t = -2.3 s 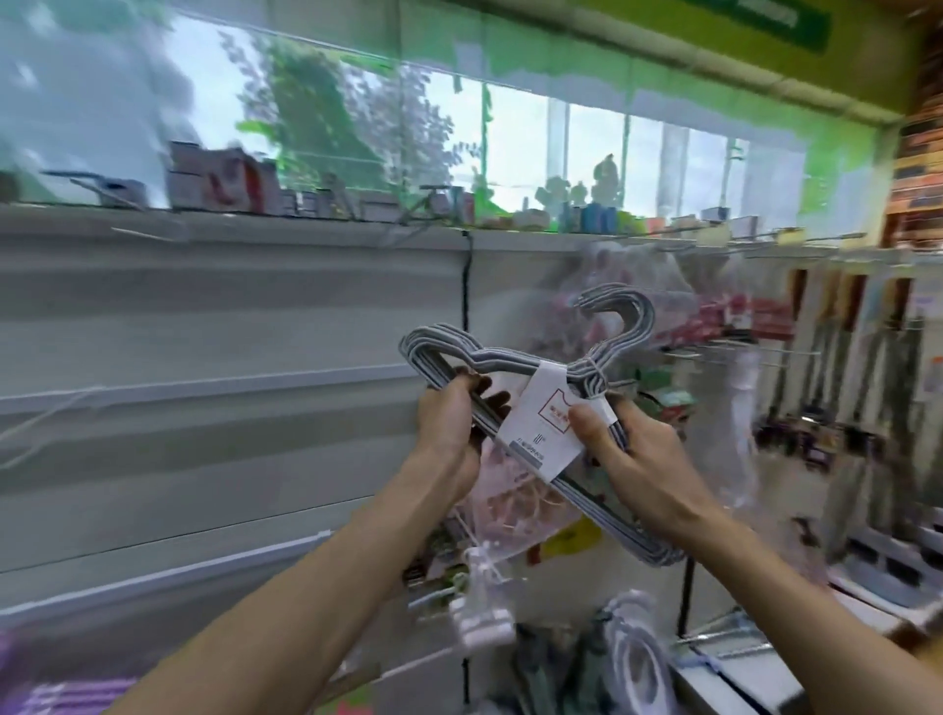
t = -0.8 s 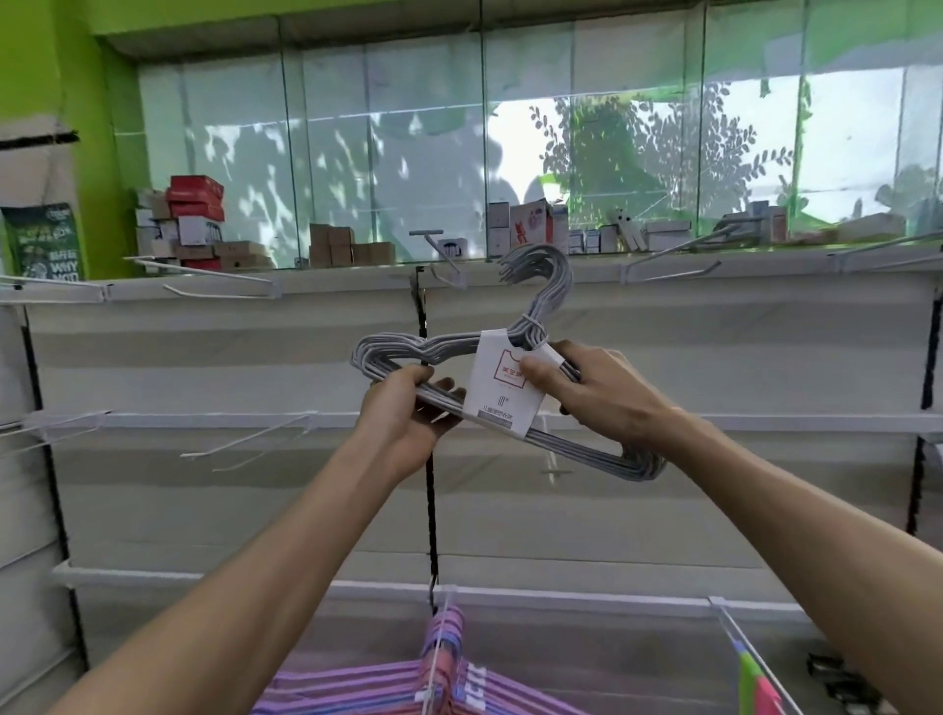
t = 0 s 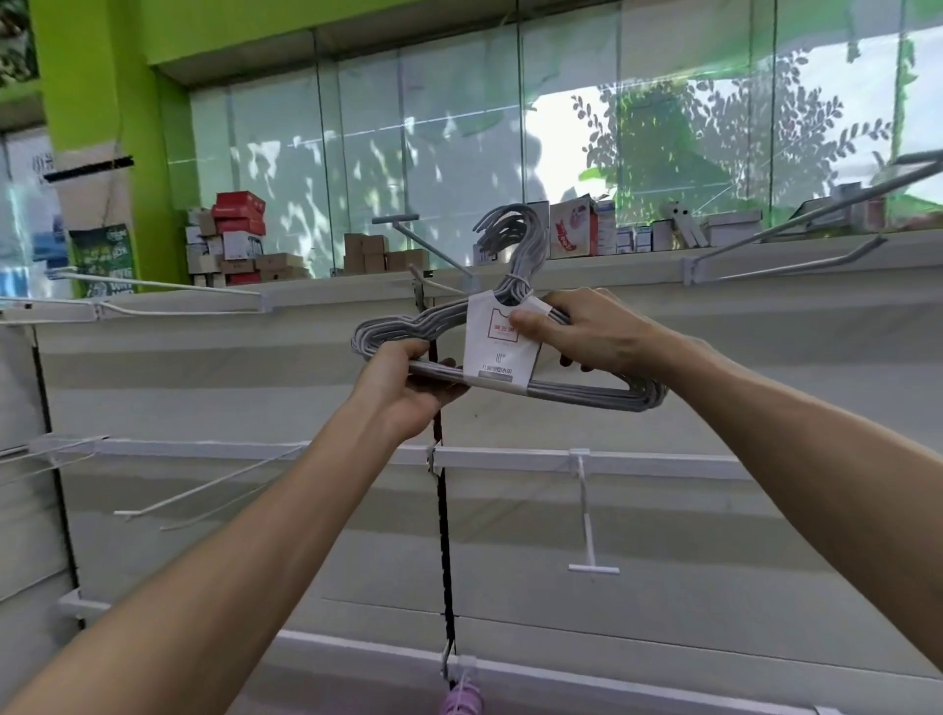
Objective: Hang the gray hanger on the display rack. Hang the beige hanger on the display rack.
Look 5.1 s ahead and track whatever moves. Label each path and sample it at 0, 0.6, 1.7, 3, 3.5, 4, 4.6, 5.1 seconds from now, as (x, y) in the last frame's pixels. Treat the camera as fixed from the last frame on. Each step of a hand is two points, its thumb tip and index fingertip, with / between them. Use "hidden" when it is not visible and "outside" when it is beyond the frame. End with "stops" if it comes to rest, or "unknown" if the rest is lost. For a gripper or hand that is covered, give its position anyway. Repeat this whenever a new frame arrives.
gray hanger bundle: (504, 339) (475, 342) (482, 369) (488, 358) (488, 358) hidden hidden hidden
left hand: (433, 349)/(441, 348) (411, 356)/(419, 353) (426, 383)/(434, 369) (466, 429)/(482, 433) outside unknown
right hand: (514, 309)/(524, 330) (467, 314)/(482, 324) (470, 352)/(479, 334) (569, 375)/(590, 372) outside unknown

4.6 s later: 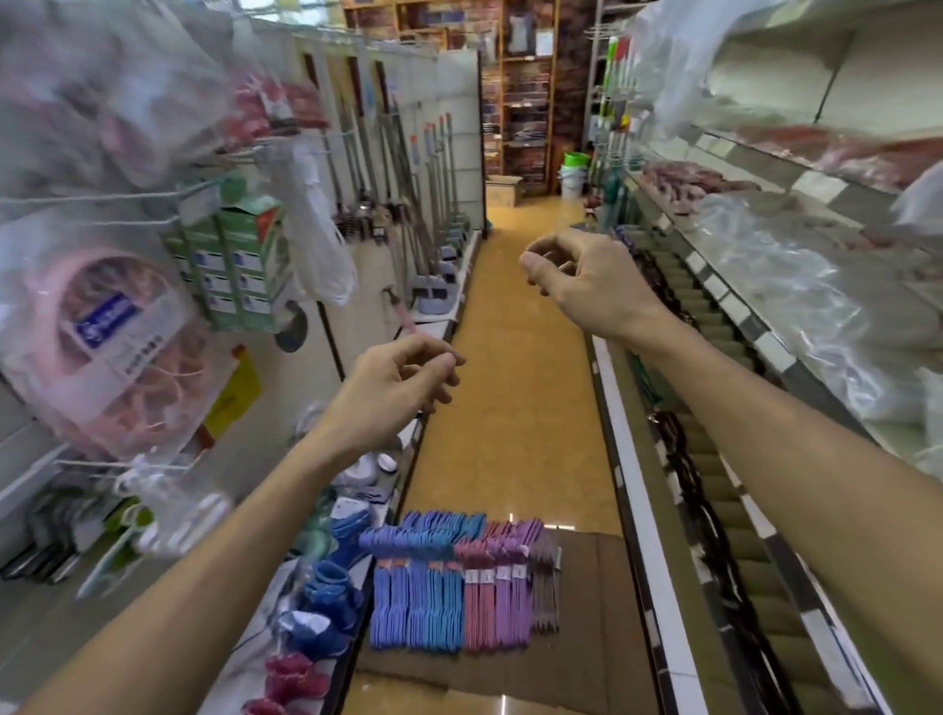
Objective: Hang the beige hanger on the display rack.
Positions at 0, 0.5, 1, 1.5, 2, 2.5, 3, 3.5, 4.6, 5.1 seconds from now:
beige hanger bundle: (545, 581) (545, 581) (545, 581) (545, 581) (545, 581) (552, 585) (570, 572) (571, 560) (544, 497) (511, 326)
left hand: (446, 359)/(458, 365) (490, 372)/(497, 373) (513, 481)/(519, 478) (519, 549)/(524, 547) (537, 546)/(532, 538) (541, 540)/(542, 539) (560, 539)/(565, 538) (547, 541)/(523, 527) (512, 474)/(508, 480) (465, 295)/(471, 297)
right hand: (525, 255)/(524, 259) (553, 357)/(558, 356) (570, 502)/(576, 497) (564, 586)/(570, 584) (550, 587)/(557, 584) (537, 586)/(556, 580) (572, 588)/(584, 566) (581, 579)/(578, 561) (563, 513)/(557, 498) (537, 352)/(526, 332)

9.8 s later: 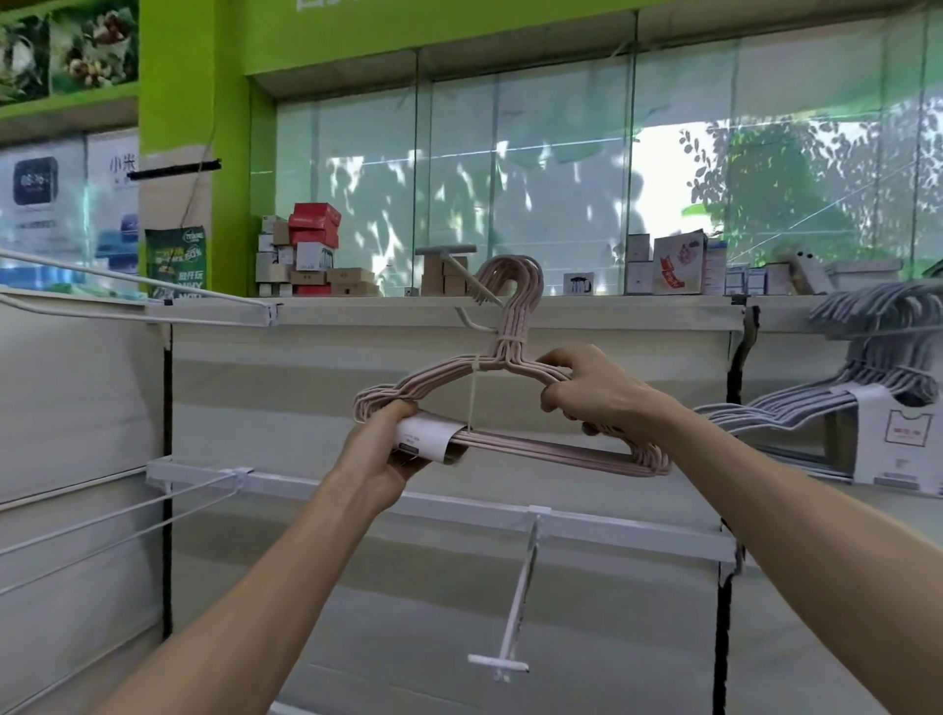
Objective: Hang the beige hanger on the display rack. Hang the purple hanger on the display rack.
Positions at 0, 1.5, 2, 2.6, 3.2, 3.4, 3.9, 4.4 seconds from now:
beige hanger bundle: (504, 401) (500, 416) (513, 418) (513, 418) hidden hidden hidden hidden
left hand: (421, 414)/(420, 412) (437, 449)/(451, 474) (479, 441)/(498, 470) outside unknown
right hand: (545, 400)/(529, 382) (539, 416)/(556, 379) (677, 417)/(675, 382) unknown

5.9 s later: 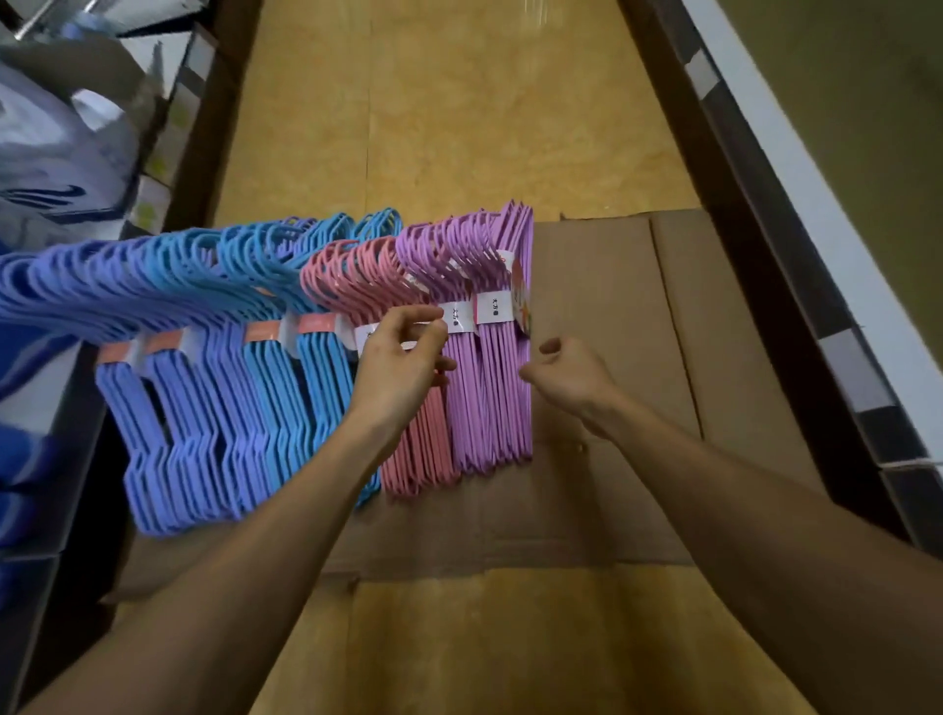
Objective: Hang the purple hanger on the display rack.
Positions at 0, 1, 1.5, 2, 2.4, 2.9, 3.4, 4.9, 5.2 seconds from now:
purple hanger bundle: (483, 346) (519, 346) (588, 366) (580, 361) (579, 357) (595, 322) (593, 331) hidden hidden
left hand: (437, 321)/(439, 313) (471, 275)/(464, 285) (594, 263)/(587, 241) (586, 266)/(593, 255) (597, 272)/(581, 226) (514, 266)/(491, 248) (490, 245)/(494, 262) unknown
right hand: (521, 365)/(536, 352) (521, 396)/(527, 371) (595, 430)/(592, 402) (549, 409)/(629, 349) (558, 403)/(623, 354) (616, 379)/(639, 328) (638, 393)/(635, 366) unknown

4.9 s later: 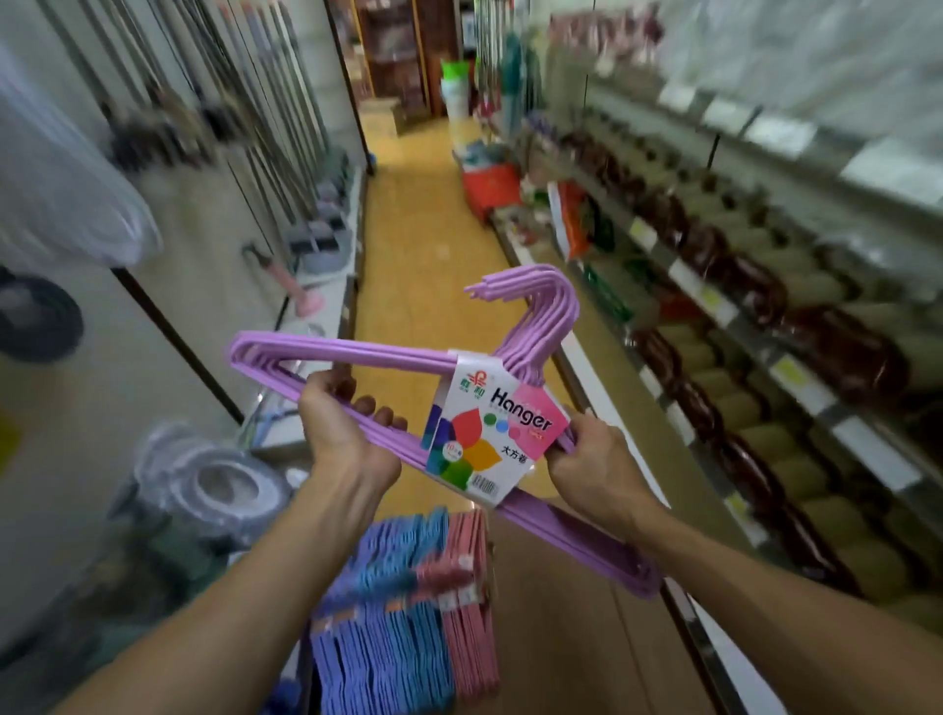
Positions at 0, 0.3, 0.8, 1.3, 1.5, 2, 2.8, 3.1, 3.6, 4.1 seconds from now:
purple hanger bundle: (486, 427) (432, 157) hidden hidden hidden hidden hidden hidden hidden hidden
left hand: (350, 374)/(353, 392) (164, 53)/(162, 84) unknown
right hand: (545, 438)/(536, 442) (538, 166)/(555, 205) unknown

